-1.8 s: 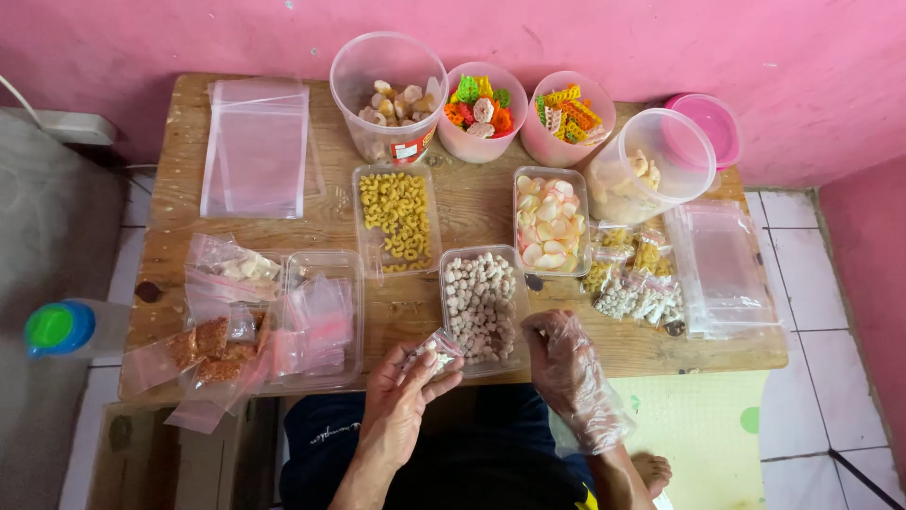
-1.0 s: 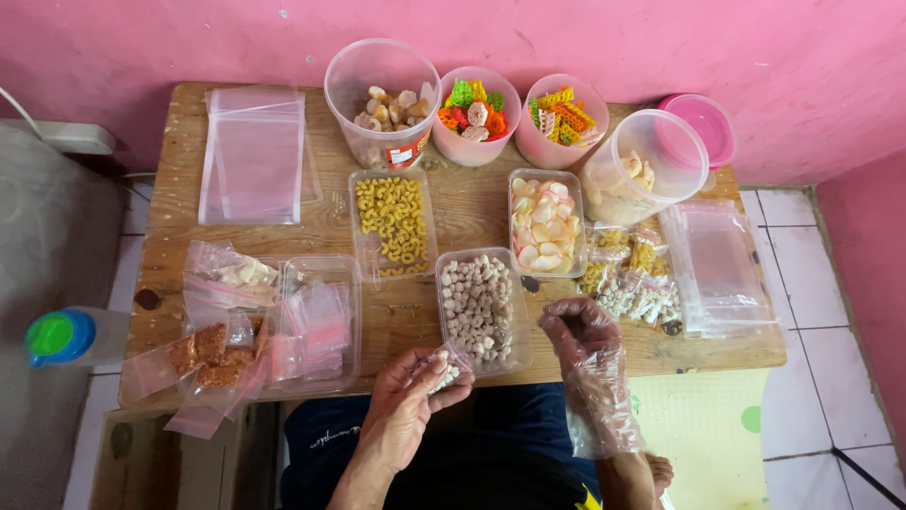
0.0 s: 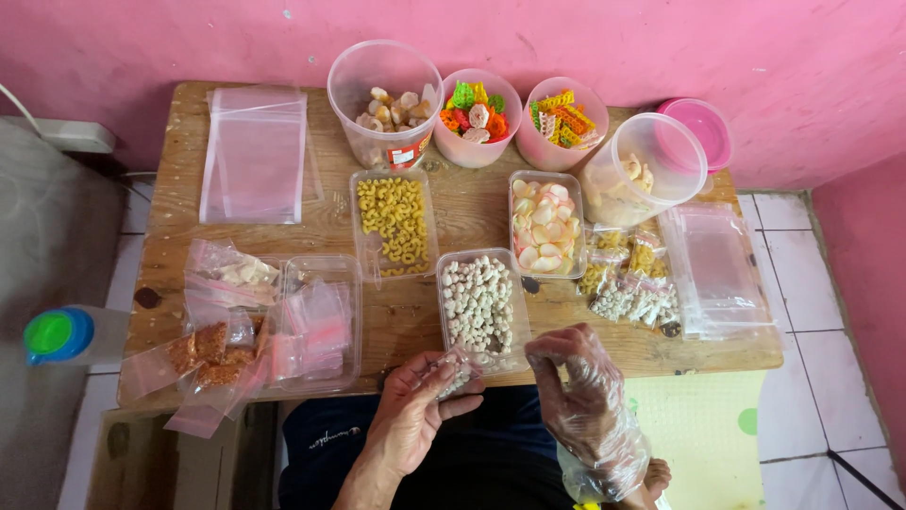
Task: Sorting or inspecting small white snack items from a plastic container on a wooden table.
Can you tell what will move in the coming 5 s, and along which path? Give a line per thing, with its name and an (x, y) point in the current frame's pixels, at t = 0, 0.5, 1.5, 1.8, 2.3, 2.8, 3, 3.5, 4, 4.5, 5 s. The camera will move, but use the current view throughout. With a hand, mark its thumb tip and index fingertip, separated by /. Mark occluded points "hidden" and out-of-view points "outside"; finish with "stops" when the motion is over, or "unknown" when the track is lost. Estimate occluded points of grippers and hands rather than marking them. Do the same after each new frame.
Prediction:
small clear bag filled with white snacks: (450, 377) (444, 370) (441, 372) (437, 370) (444, 371) (465, 377) (475, 383) (487, 392) (500, 391) stops
clear plastic spoon: (498, 363) (503, 362) (491, 369) (508, 360) (521, 347) stops
left hand: (449, 368)/(455, 362) (462, 371)/(459, 362) (471, 365)/(460, 361) (467, 368)/(455, 359) (472, 365)/(465, 371) (462, 360)/(468, 360) (474, 364)/(477, 364) (481, 374)/(490, 376) (487, 381)/(489, 379) (480, 380)/(468, 364) (478, 376)/(462, 358)
right hand: (538, 351)/(531, 352) (547, 347)/(539, 350) (522, 359)/(521, 371) (548, 353)/(542, 361) (561, 345)/(559, 350) (521, 347)/(532, 335) (496, 377)/(496, 366) (502, 375)/(502, 381) (523, 377)/(517, 383) (517, 379)/(503, 382) (521, 371)/(514, 378)

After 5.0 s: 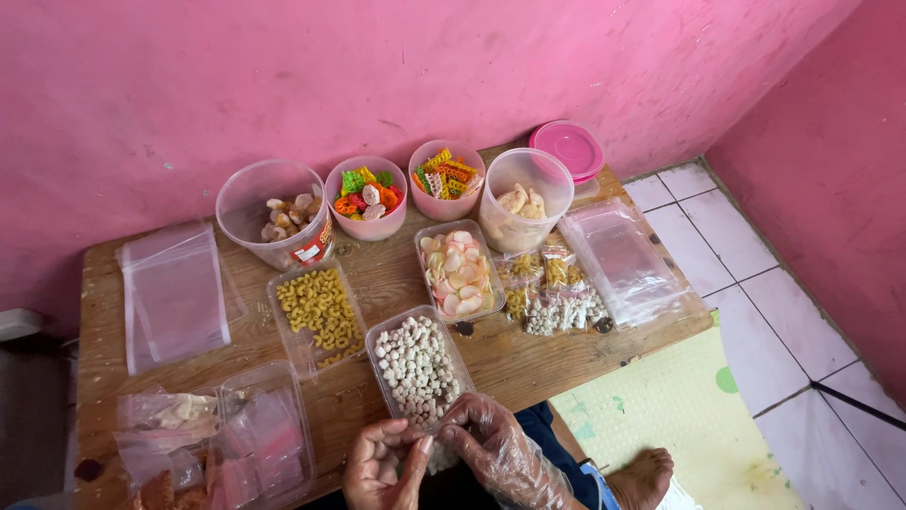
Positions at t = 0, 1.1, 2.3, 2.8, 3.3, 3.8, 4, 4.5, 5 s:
small clear bag filled with white snacks: (440, 452) (541, 325) (520, 324) stops
left hand: (424, 440)/(405, 427) (377, 431)/(357, 414) (242, 451)/(214, 438) (278, 445)/(268, 418) (296, 430)/(264, 422) (283, 432)/(279, 427) (297, 427)/(275, 431) (269, 433)/(268, 426) (256, 450)/(235, 442)
right hand: (445, 426)/(446, 433) (532, 315)/(542, 317) (487, 361)/(487, 350) (486, 363)/(487, 352) (485, 364)/(486, 352) (485, 365)/(487, 353) (484, 365)/(485, 354) (484, 365)/(487, 354) (494, 365)/(494, 354)

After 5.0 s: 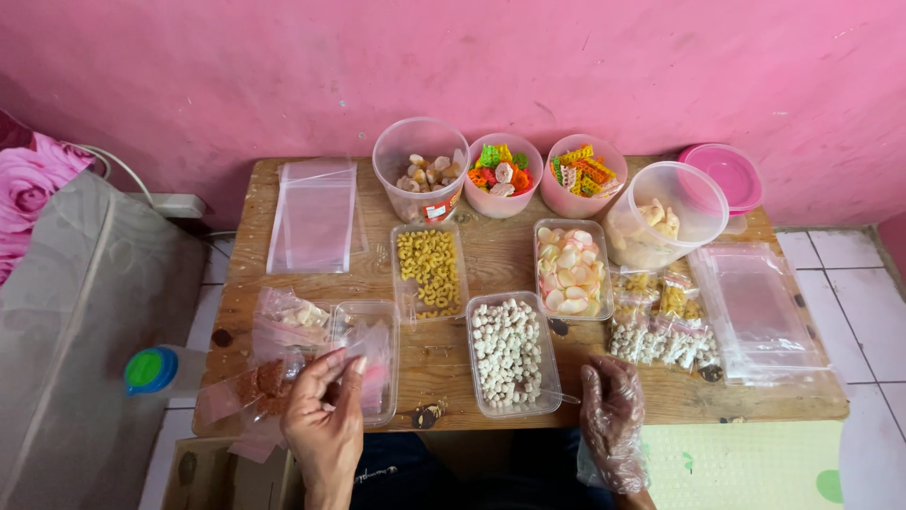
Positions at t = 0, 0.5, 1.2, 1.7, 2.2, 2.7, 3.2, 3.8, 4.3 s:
small empty clear zip bag: (362, 348) (470, 403) (474, 403) (476, 409) (470, 406) (474, 404) (482, 403) (497, 429) (496, 427)
left hand: (363, 366)/(347, 354) (470, 422)/(454, 417) (489, 415)/(476, 406) (489, 418)/(481, 407) (483, 415)/(472, 403) (485, 411)/(475, 404) (480, 422)/(426, 391) (504, 436)/(466, 388) (500, 433)/(471, 393)
right hand: (588, 369)/(591, 359) (555, 396)/(560, 399) (517, 427)/(514, 419) (512, 418)/(512, 427) (501, 424)/(494, 423) (501, 418)/(499, 425) (510, 411)/(518, 426) (505, 418)/(524, 417) (507, 415)/(518, 417)

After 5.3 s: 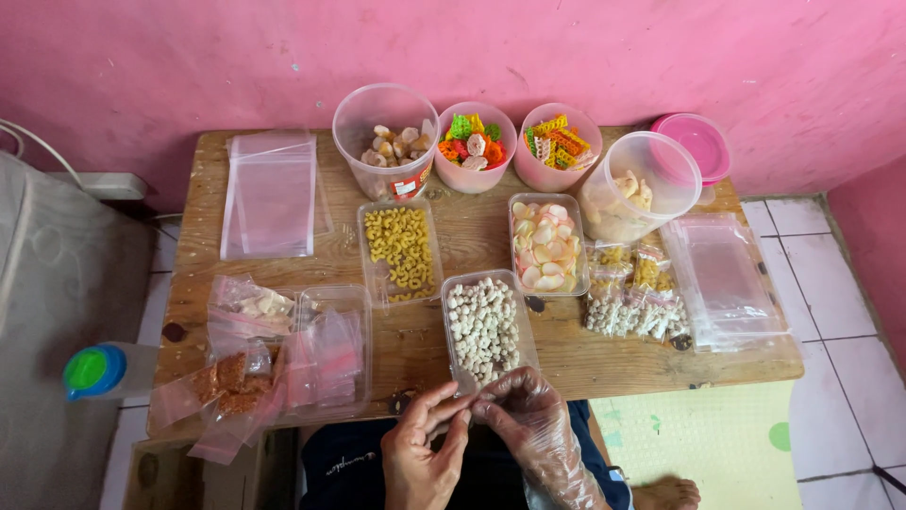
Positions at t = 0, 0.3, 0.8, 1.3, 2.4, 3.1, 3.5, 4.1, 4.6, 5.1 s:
small empty clear zip bag: (469, 405) (470, 407) (469, 407) (467, 406) (473, 409) (469, 406) (464, 410) (459, 389) (450, 388) (447, 389)
left hand: (468, 414)/(456, 384) (472, 416)/(455, 384) (465, 413)/(451, 385) (468, 414)/(449, 383) (470, 412)/(455, 384) (472, 414)/(452, 386) (454, 411)/(439, 383) (455, 411)/(447, 390) (462, 408)/(461, 402) (460, 418)/(456, 412)
right hand: (475, 406)/(491, 399) (479, 399)/(490, 398) (476, 401)/(489, 401) (470, 407)/(483, 400) (481, 401)/(494, 402) (477, 399)/(485, 401) (471, 404)/(481, 401) (468, 408)/(477, 404) (473, 403)/(476, 394) (469, 406)/(470, 403)

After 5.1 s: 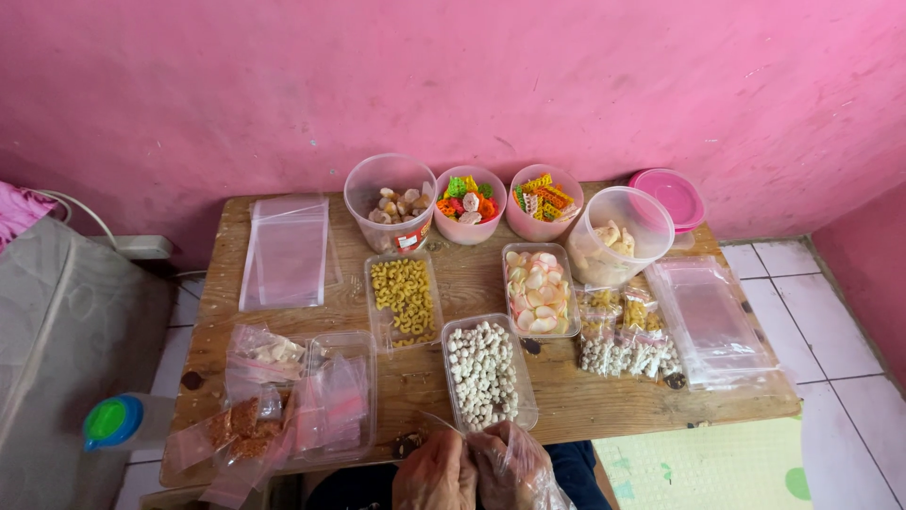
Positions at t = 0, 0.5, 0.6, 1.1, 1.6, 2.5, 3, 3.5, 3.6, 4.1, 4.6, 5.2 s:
small empty clear zip bag: (447, 428) (448, 430) (451, 421) (464, 430) (459, 439) (451, 436) (452, 441) (456, 451) (459, 452) (458, 452) (445, 455) (457, 460)
left hand: (462, 459)/(457, 453) (467, 453)/(461, 453) (464, 442)/(468, 432) (453, 468)/(460, 469) (478, 448)/(482, 439) (458, 441)/(456, 440) (463, 444)/(459, 436) (460, 458)/(462, 452) (462, 462)/(450, 423) (486, 474)/(444, 411) (445, 440)/(444, 414) (497, 447)/(497, 453)
right hand: (468, 443)/(468, 439) (473, 438)/(476, 442) (475, 441)/(476, 443) (480, 442)/(492, 450) (486, 433)/(490, 437) (477, 432)/(475, 427) (483, 439)/(477, 437) (461, 452)/(475, 448) (462, 451)/(473, 447) (476, 435)/(492, 429) (461, 444)/(466, 440) (484, 432)/(470, 420)

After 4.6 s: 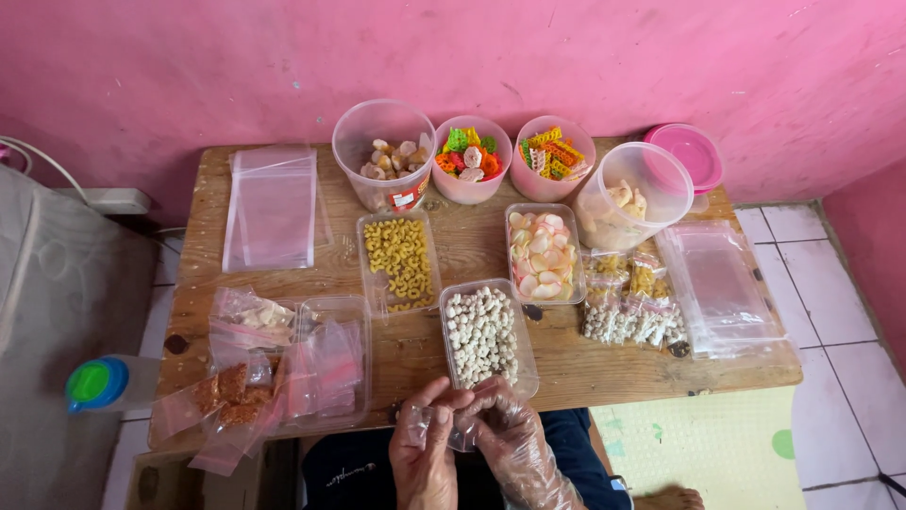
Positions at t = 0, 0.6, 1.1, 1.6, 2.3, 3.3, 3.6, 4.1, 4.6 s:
small empty clear zip bag: (443, 426) (455, 433) (444, 422) (460, 419) (447, 417) (436, 417) (426, 417) (415, 410) (416, 406)
left hand: (443, 412)/(442, 384) (497, 420)/(497, 425) (415, 405)/(467, 408) (444, 418)/(447, 383) (466, 435)/(445, 397) (455, 418)/(441, 399) (442, 410)/(431, 396) (422, 401)/(420, 388) (424, 397)/(419, 387)
right hand: (460, 415)/(465, 412) (485, 407)/(469, 392) (438, 428)/(453, 399) (465, 411)/(477, 418) (468, 409)/(463, 420) (460, 406)/(466, 408) (481, 403)/(487, 384) (533, 383)/(538, 380) (532, 372)/(530, 371)

